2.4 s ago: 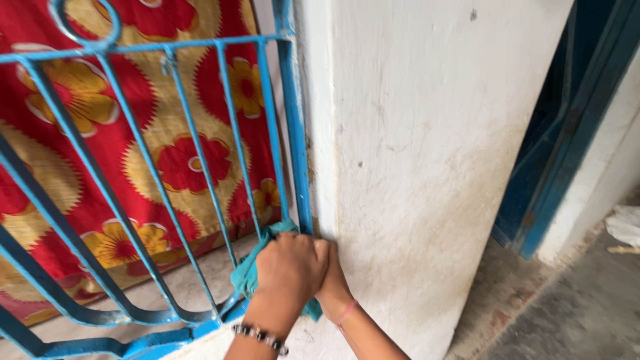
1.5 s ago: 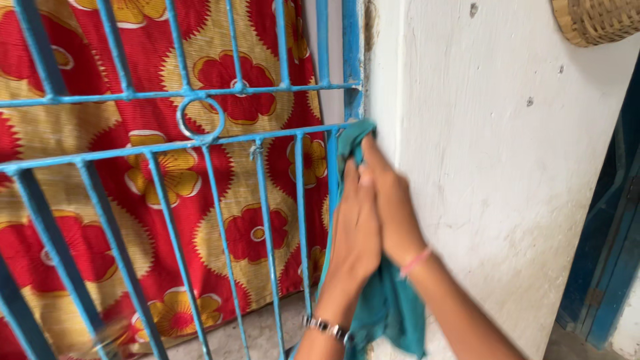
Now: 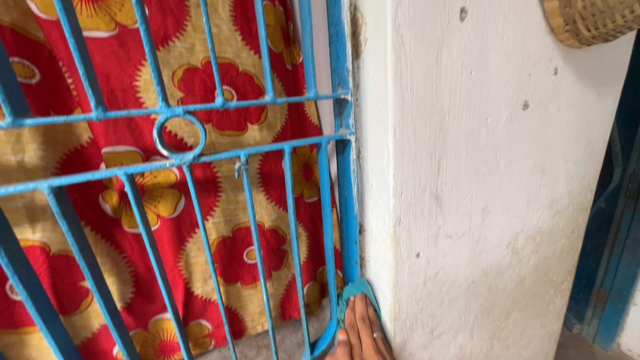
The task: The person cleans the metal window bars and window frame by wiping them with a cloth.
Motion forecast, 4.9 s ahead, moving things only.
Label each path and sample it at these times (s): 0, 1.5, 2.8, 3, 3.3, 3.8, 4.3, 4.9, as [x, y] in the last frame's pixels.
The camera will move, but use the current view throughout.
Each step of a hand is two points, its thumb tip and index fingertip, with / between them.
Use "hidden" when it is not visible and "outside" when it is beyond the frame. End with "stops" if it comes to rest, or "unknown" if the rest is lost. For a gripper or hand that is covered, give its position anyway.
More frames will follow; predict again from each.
teal cleaning cloth: [356, 300] [339, 337] [352, 344] outside outside [340, 359] outside outside
left hand: [343, 333]/[340, 303] [363, 330]/[351, 285] [358, 340]/[358, 325] [376, 356]/[363, 336] outside/[379, 341] outside outside [416, 351]/[408, 346]
right hand: [337, 328]/[340, 294] [360, 329]/[360, 281] outside/[350, 345] outside/[354, 345] outside/[358, 338] outside/[356, 332] [450, 341]/[439, 306] [531, 304]/[519, 290]

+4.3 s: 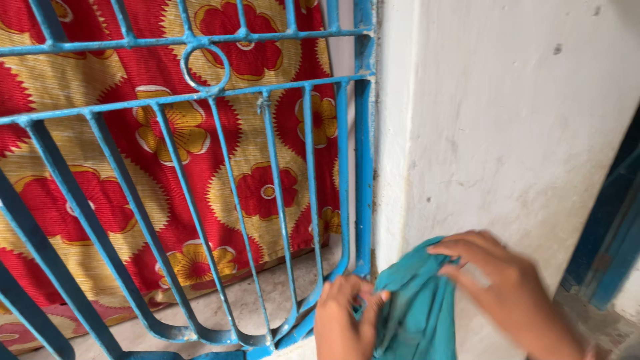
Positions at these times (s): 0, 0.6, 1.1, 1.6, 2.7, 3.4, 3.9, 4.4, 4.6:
teal cleaning cloth: [418, 305] [467, 311] [336, 286] [336, 271] [277, 227] [289, 258] [277, 261] [289, 262] [284, 261]
left hand: [386, 294]/[370, 290] [412, 281]/[404, 278] [309, 268]/[280, 246] [328, 277]/[309, 251] [272, 133]/[270, 118] [280, 158]/[245, 124] [290, 188]/[265, 162] [275, 133]/[252, 111] [274, 135]/[248, 109]
right hand: [445, 275]/[438, 244] [528, 245]/[518, 233] [340, 219]/[344, 191] [367, 207]/[362, 212] [270, 100]/[281, 119] [277, 110]/[285, 120] [283, 163]/[286, 164] [273, 98]/[295, 126] [274, 109]/[286, 127]

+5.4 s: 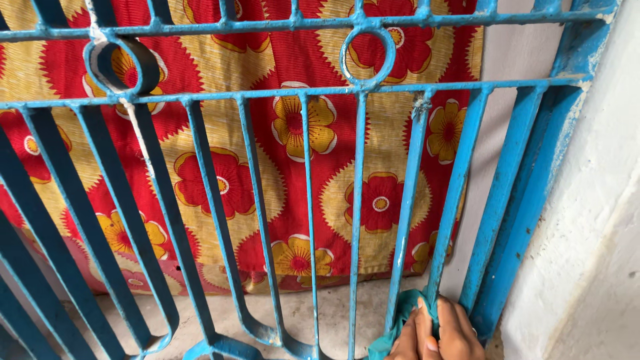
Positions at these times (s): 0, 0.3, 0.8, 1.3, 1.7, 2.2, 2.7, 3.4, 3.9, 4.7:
teal cleaning cloth: [402, 322] [398, 339] [395, 339] [391, 357] [390, 353] [401, 356] [382, 340] [391, 342] outside [423, 304]
left hand: [433, 335]/[417, 304] [433, 354]/[411, 320] outside/[375, 334] outside/[371, 340] outside/[371, 339] outside/[390, 343] outside/[393, 330] outside/[402, 324] outside/[380, 329] [457, 145]/[418, 106]
right hand: [426, 309]/[428, 301] [436, 357]/[438, 338] [403, 357]/[410, 315] [411, 359]/[406, 346] outside/[407, 343] outside/[419, 347] [406, 342]/[410, 322] [415, 330]/[419, 310] [420, 355]/[422, 335] [456, 134]/[457, 126]

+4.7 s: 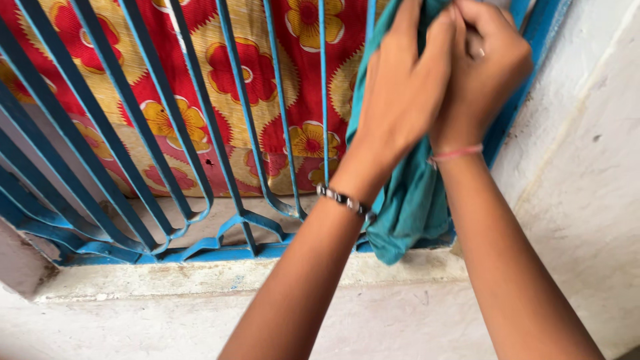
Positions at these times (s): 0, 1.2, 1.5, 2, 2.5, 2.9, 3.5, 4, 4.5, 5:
teal cleaning cloth: [410, 170] [379, 170] [375, 168] [375, 159] [393, 146] [392, 143] [390, 154] [386, 163] [392, 156] [400, 145]
left hand: [443, 16]/outside outside/[403, 3] outside outside outside outside [386, 5]/outside [394, 23]/outside [387, 21]/outside [379, 33]/outside
right hand: [447, 17]/[449, 9] outside [402, 49]/[421, 34] [413, 41]/[412, 26] [438, 21]/outside outside outside [413, 37]/[423, 38] outside [421, 4]/[424, 17]

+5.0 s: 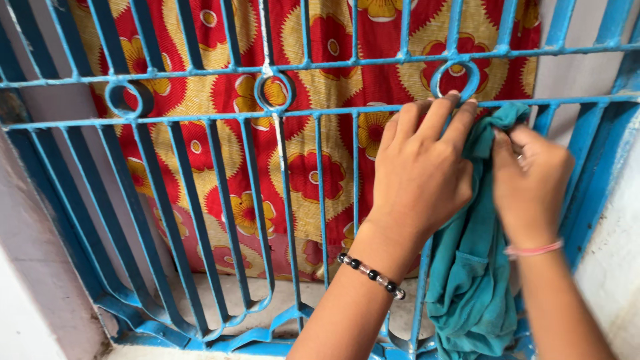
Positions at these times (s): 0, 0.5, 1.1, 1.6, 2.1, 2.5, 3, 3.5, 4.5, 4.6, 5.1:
teal cleaning cloth: [472, 250] [447, 306] [474, 261] [466, 310] [483, 273] [480, 282] [472, 277] [478, 297] [451, 297] [450, 297] [451, 291]
left hand: [459, 161]/[470, 98] [457, 162]/[465, 101] [462, 162]/[475, 96] [492, 198]/[491, 148] [476, 148]/[473, 142] [492, 173]/[485, 140] [468, 249]/[464, 214] [478, 239]/[465, 208] [447, 320]/[444, 290] [443, 324]/[442, 295] [459, 316]/[450, 291]
right hand: [488, 132]/[490, 140] [461, 245]/[467, 242] [492, 122]/[496, 129] [469, 215]/[481, 207] [490, 148]/[521, 140] [487, 139]/[521, 123] [462, 228]/[471, 219] [468, 230]/[475, 233] [440, 312]/[451, 291] [440, 316]/[448, 296] [440, 299]/[448, 288]

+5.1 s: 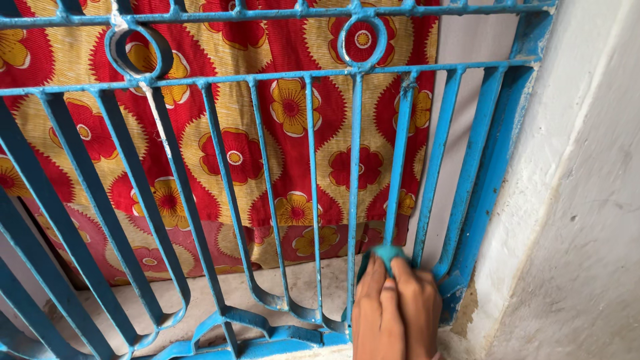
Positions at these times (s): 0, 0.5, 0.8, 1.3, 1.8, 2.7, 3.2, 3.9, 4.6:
teal cleaning cloth: [385, 264] [408, 254] [411, 257] [395, 247] [386, 273] [385, 268] [379, 271] [376, 276] [376, 267]
left hand: [393, 287]/[385, 264] [412, 149]/[398, 129] [400, 159]/[396, 133] [388, 243]/[387, 217] [384, 293]/[380, 274] [389, 297]/[371, 275] [376, 292]/[366, 286] [384, 290]/[386, 291] [374, 289]/[382, 285]
right hand: [374, 275]/[382, 261] [390, 141]/[412, 153] [389, 146]/[408, 152] [381, 237]/[394, 231] [380, 280]/[389, 275] [378, 288]/[387, 284] [378, 291]/[386, 271] [377, 294]/[388, 276] [368, 291]/[381, 278]

